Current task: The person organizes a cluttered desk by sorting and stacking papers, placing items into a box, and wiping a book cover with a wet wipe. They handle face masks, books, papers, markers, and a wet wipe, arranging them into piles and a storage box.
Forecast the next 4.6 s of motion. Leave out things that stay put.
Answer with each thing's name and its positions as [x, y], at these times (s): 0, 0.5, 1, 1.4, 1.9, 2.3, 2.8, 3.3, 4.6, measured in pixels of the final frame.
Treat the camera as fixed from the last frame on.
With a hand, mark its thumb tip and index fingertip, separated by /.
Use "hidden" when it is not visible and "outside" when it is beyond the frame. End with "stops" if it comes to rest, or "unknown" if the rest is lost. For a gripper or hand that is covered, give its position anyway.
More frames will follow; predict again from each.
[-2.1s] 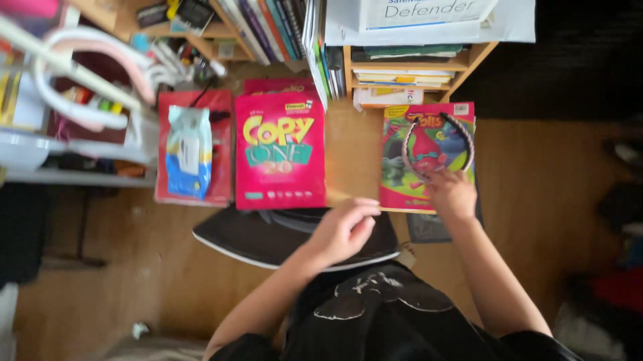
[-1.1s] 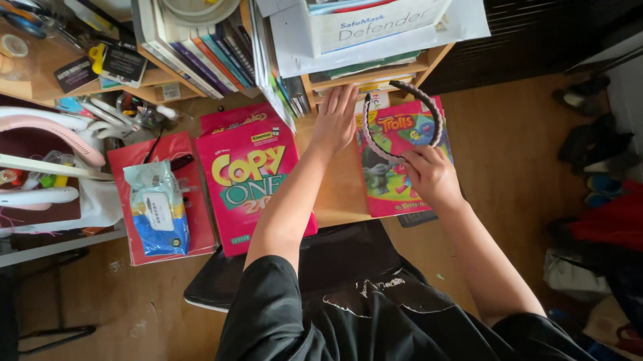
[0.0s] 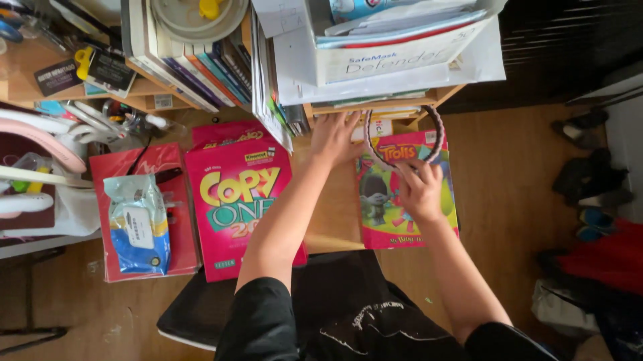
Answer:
braided headband: [404, 138] [400, 145] [385, 117] [394, 123] [382, 113] stops
pink Copy One letter paper ream: [243, 206] [243, 206] [243, 206] [243, 206] [243, 206] [229, 222] [191, 230] [153, 259] [230, 210]
left hand: [360, 140]/[357, 112] [360, 123]/[350, 110] [354, 133]/[341, 117] [355, 148]/[342, 123] [250, 231]/[217, 212] [226, 240]/[214, 235] [187, 220]/[192, 212] [90, 256]/[104, 213] [198, 215]/[199, 209]
right hand: [399, 170]/[395, 163] [415, 171]/[409, 163] [393, 122]/[388, 114] [402, 124]/[412, 118] [310, 217]/[319, 195] [260, 231]/[278, 222] [221, 271]/[236, 230] [240, 226]/[243, 206] [279, 194]/[286, 193]

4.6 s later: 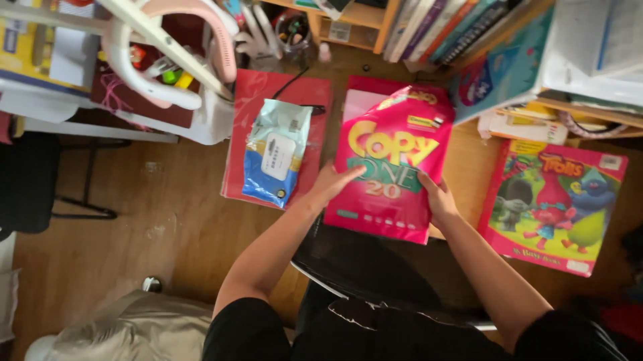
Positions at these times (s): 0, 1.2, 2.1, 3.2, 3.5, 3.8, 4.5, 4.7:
pink Copy One letter paper ream: [387, 168] [387, 170] outside outside outside [95, 352] [199, 260] [195, 261]
pink Copy One long paper ream: [387, 85] [384, 96] [257, 219] outside [4, 354] [48, 288] [209, 197] [208, 201]
left hand: [368, 162]/[351, 154] [356, 136]/[351, 154] [261, 356]/[236, 291] outside outside outside/[77, 328] [175, 223]/[188, 219] [175, 222]/[179, 219]
right hand: [420, 167]/[419, 167] [445, 165]/[437, 169] [428, 248]/[401, 197] [172, 347]/[154, 321] [195, 317]/[179, 291] [216, 287]/[210, 261] [253, 244]/[254, 238] [243, 252]/[241, 246]

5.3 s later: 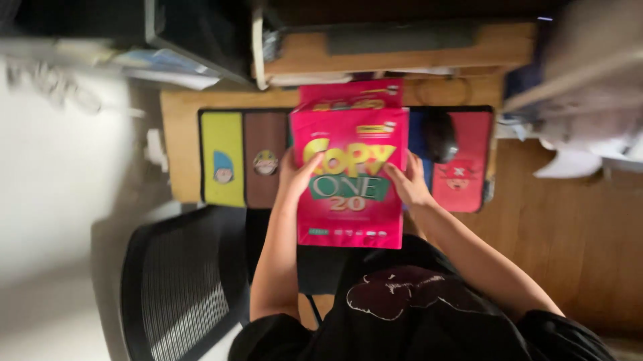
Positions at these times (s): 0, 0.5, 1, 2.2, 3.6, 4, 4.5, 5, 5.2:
pink Copy One letter paper ream: [351, 178] [262, 308] hidden hidden hidden hidden hidden hidden hidden
pink Copy One long paper ream: [352, 93] [261, 235] hidden hidden hidden hidden hidden hidden hidden
blue wet wipes pack: [421, 105] [421, 105] [421, 105] outside outside stops
black sunglasses: hidden hidden hidden [466, 92] outside outside outside outside outside
left hand: [326, 157]/[307, 151] [426, 286]/[441, 269] [413, 294]/[416, 267] [541, 205]/[538, 184] outside outside outside outside outside
right hand: [385, 168]/[401, 150] [431, 265]/[446, 241] [433, 346]/[449, 330] [634, 151]/outside outside outside outside outside outside

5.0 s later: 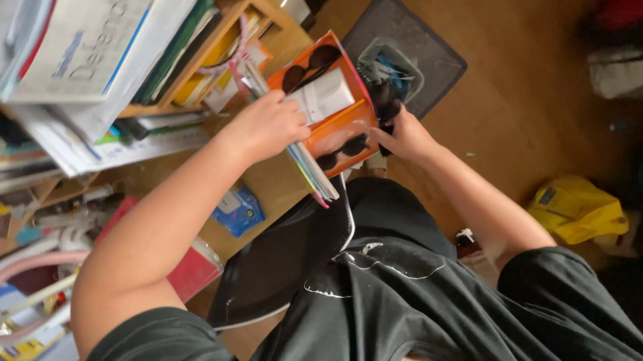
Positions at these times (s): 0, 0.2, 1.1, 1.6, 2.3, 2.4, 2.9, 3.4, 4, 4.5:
black sunglasses: [386, 112] [336, 131] [336, 133] [336, 135] [329, 140] [333, 134] [332, 129] [335, 129] hidden hidden
Trolls book with storage box: [313, 112] [302, 112] [330, 110] [303, 120] [299, 120] [297, 118] [297, 121] [298, 119] [347, 96] [349, 104]
left hand: [301, 128]/[294, 136] [288, 136]/[282, 142] [363, 92]/[363, 95] [249, 161]/[256, 166] [238, 154]/[249, 161] [238, 156]/[248, 162] [248, 162]/[247, 160] [249, 162]/[248, 161] [384, 62]/[384, 50] [353, 128]/[305, 123]
right hand: [361, 136]/[377, 118] [345, 135]/[346, 118] [381, 113]/[377, 107] [360, 133]/[353, 127] [342, 131]/[342, 127] [336, 151]/[339, 151] [347, 150]/[336, 131] [330, 132]/[341, 124] [392, 70]/[386, 54] [381, 90]/[388, 81]

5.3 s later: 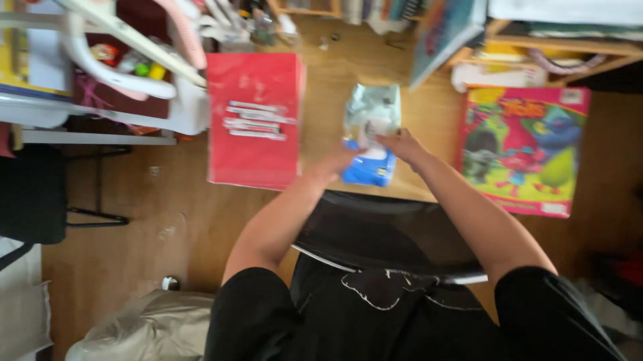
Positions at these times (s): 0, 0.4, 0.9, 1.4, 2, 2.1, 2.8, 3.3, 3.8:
blue wet wipes pack: [371, 135] [358, 131] stops
Trolls book with storage box: [522, 150] [522, 150] [522, 150] [522, 150] [522, 150] [522, 150] [522, 150] [510, 148] [509, 148]
bunch of white markers: [256, 120] [256, 120] [242, 105] [264, 87] [322, 168] [336, 180] [605, 219] [599, 171] [579, 168]
left hand: [373, 148]/[361, 141] [288, 158]/[284, 156] [224, 155]/[233, 152] [234, 94]/[264, 89] [332, 157]/[354, 146] [350, 171]/[372, 158] [498, 196]/[491, 156] [541, 199]/[501, 146] [552, 191]/[504, 147]
right hand: [376, 136]/[391, 132] [283, 128]/[295, 91] [252, 113]/[247, 100] [238, 107]/[242, 104] [313, 187]/[310, 185] [326, 196]/[321, 195] [542, 219]/[546, 215] [569, 175]/[560, 165] [542, 185]/[551, 185]

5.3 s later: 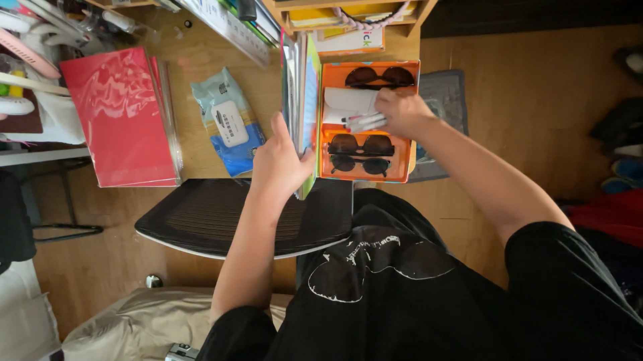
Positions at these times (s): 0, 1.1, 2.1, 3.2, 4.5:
bunch of white markers: [368, 121] [351, 130] [351, 130] [351, 130] hidden
brown-lensed sunglasses: [380, 77] [368, 83] [354, 81] [355, 167] hidden
left hand: [305, 149]/[279, 116] [316, 158]/[285, 122] [316, 159]/[290, 120] [317, 155]/[291, 114] [392, 172]/[368, 122]
right hand: [376, 127]/[381, 110] [376, 102]/[368, 76] [367, 95]/[348, 72] [360, 182]/[362, 169] [414, 140]/[414, 115]

